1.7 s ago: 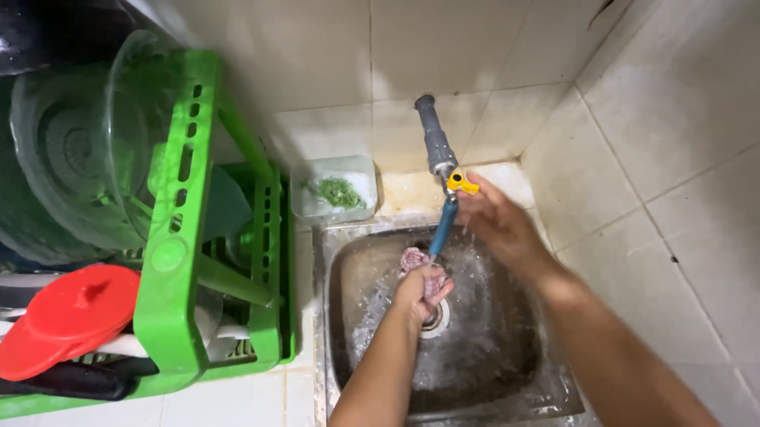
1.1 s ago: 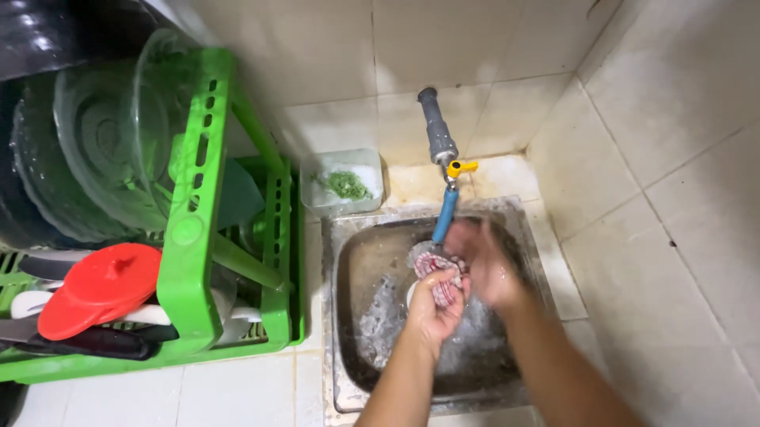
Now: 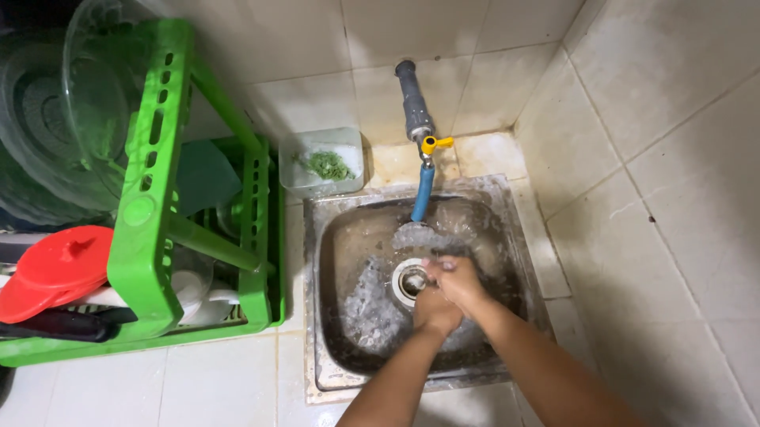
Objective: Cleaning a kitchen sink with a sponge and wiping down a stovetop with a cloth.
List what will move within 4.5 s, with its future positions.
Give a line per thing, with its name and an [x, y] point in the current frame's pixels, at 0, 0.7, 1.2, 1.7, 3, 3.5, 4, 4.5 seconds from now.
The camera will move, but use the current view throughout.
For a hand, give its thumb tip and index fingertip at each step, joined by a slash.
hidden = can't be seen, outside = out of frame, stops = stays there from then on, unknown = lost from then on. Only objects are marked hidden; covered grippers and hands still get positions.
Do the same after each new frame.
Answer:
red and white checkered cloth: [442, 270] [431, 294] hidden hidden outside outside outside outside
left hand: [462, 300]/[453, 292] [450, 267]/[438, 291] [489, 352]/[493, 351] [484, 387]/[486, 389] [198, 426]/[182, 386] outside/[210, 422] outside outside
right hand: [423, 266]/[425, 273] [477, 267]/[456, 279] [430, 290]/[446, 309] [415, 327]/[422, 333] [295, 422]/[286, 401] outside outside outside

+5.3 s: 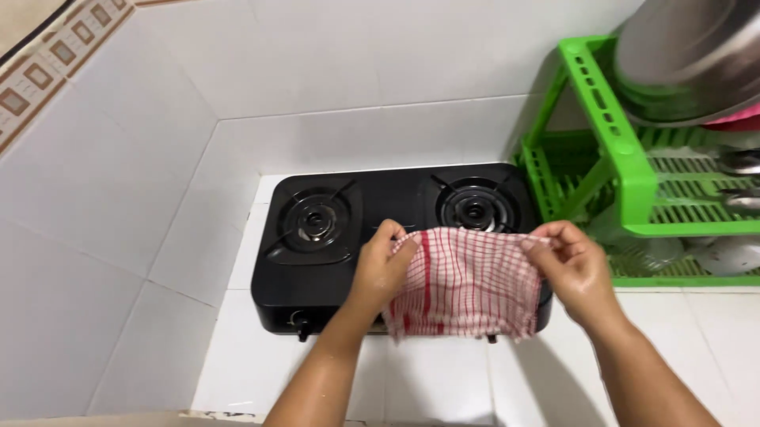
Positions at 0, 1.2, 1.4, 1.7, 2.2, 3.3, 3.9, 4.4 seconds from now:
red and white checkered cloth: [465, 282] [381, 232] [374, 182] [375, 184] [475, 278] [290, 279] [367, 221] [365, 176]
black square burner grate: [313, 223] [313, 223] [313, 223] [313, 223] [313, 223] [313, 223] [300, 214] [295, 202]
left hand: [416, 240]/[406, 247] [301, 258]/[273, 237] [298, 261]/[268, 242] [290, 253]/[265, 235] [292, 257]/[265, 240] [231, 282]/[233, 277] [268, 237]/[263, 236] [267, 224]/[249, 230]
right hand: [523, 249]/[525, 243] [358, 244]/[360, 215] [352, 183]/[357, 166] [354, 194]/[360, 172] [483, 306]/[464, 277] [296, 309]/[274, 292] [357, 226]/[357, 201] [353, 181]/[354, 160]

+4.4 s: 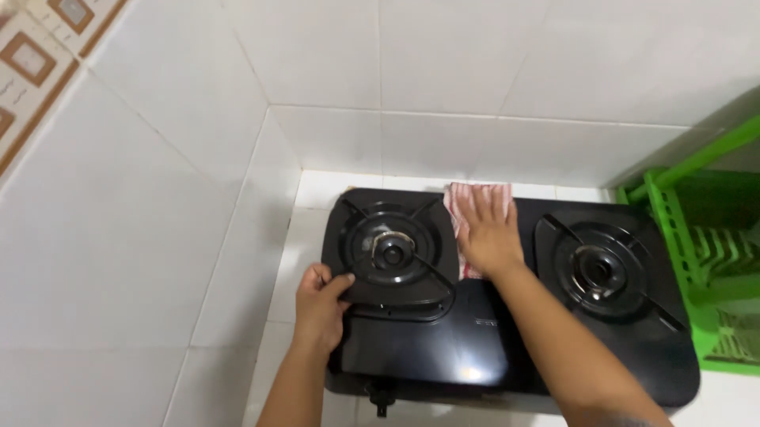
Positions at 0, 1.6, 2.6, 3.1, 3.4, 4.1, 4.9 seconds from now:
red and white checkered cloth: [477, 221] [343, 218] [570, 392] [417, 337] [311, 333] [489, 322] [477, 219]
black square burner grate: [391, 249] hidden [295, 392] [296, 368] [304, 359] [287, 333] [322, 311]
right hand: [460, 226]/[462, 196] [316, 242]/[325, 232] [546, 414]/[540, 366] [351, 375]/[336, 321] [293, 370]/[282, 339] [462, 362]/[459, 320] [431, 211]/[459, 183]

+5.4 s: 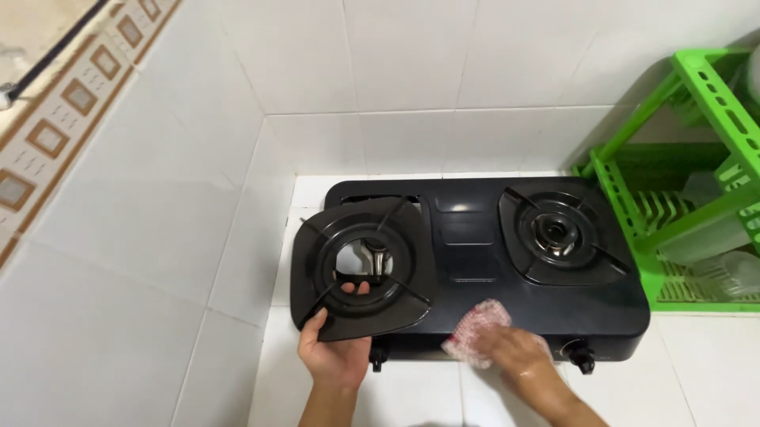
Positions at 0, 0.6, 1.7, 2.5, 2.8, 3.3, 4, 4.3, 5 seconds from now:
red and white checkered cloth: [483, 332] [494, 288] [540, 287] [536, 292] [527, 341] [539, 348] [538, 303] stops
black square burner grate: [362, 267] [455, 303] [532, 280] [520, 276] [506, 274] [492, 252] [520, 240] [503, 242] [509, 243]
left hand: [322, 309]/[340, 282] [422, 351]/[433, 322] [506, 342]/[504, 304] [486, 332]/[490, 294] [480, 326]/[486, 290] [472, 298]/[474, 270] [541, 306]/[527, 277] [514, 302]/[504, 274] [519, 298]/[511, 276]
right hand: [500, 358]/[480, 328] [511, 321]/[486, 299] [565, 332]/[540, 296] [558, 331]/[535, 300] [551, 356]/[527, 316] [556, 348]/[532, 320] [530, 289]/[539, 265] [542, 320]/[545, 292] [538, 302]/[539, 285]

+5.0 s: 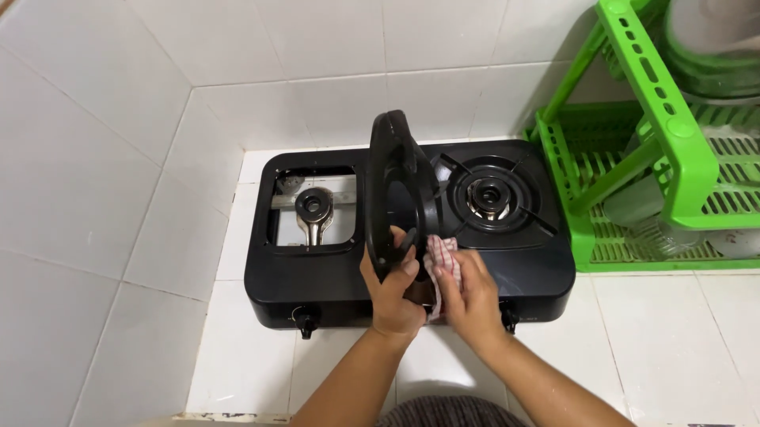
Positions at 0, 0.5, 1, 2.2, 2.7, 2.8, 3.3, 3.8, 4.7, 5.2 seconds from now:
red and white checkered cloth: [441, 266] [446, 265] [449, 244] [450, 258] [445, 240] [450, 235] [435, 272] [442, 335] [450, 276] [434, 265]
black square burner grate: [400, 209] [411, 232] [406, 241] [409, 250] [382, 217] [385, 226] [402, 223] [363, 197] [396, 210] [407, 214]
left hand: [405, 263]/[403, 242] [383, 271]/[395, 254] [370, 264]/[388, 251] [363, 254]/[392, 240] [355, 252]/[372, 234] [356, 250]/[376, 232] [370, 252]/[388, 234] [355, 233]/[360, 211] [393, 242]/[392, 225] [411, 254]/[405, 229]
right hand: [440, 269]/[444, 252] [458, 272]/[454, 256] [467, 283]/[454, 250] [463, 282]/[456, 260] [466, 281]/[441, 254] [472, 268]/[452, 235] [461, 288]/[436, 274] [453, 333]/[437, 316] [470, 287]/[455, 268] [427, 263]/[426, 248]

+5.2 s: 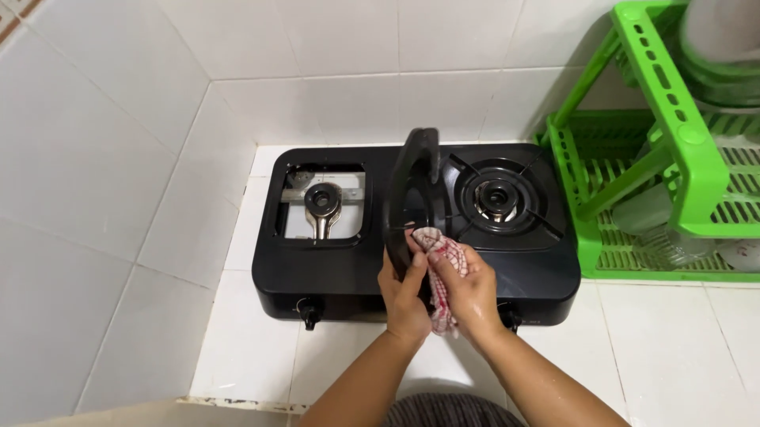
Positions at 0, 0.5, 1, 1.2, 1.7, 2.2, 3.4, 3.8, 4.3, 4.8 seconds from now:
red and white checkered cloth: [441, 268] [482, 238] [477, 262] [472, 257] [457, 250] [433, 287] [431, 271] [502, 295] [458, 266] [460, 256]
black square burner grate: [416, 216] [422, 233] [435, 237] [437, 216] [410, 229] [403, 228] [400, 215] [374, 230] [415, 253] [422, 206]
left hand: [418, 255]/[413, 231] [409, 261]/[414, 239] [397, 245]/[418, 228] [421, 266]/[435, 229] [380, 251]/[395, 236] [369, 245]/[388, 230] [394, 251]/[393, 226] [337, 250]/[364, 252] [365, 250]/[397, 272] [428, 275]/[425, 231]
right hand: [433, 266]/[433, 251] [483, 231]/[480, 217] [487, 271]/[491, 252] [470, 266]/[482, 257] [476, 279]/[451, 253] [457, 301]/[436, 270] [437, 276]/[436, 246] [501, 297]/[493, 272] [459, 269]/[467, 254] [459, 259]/[464, 249]

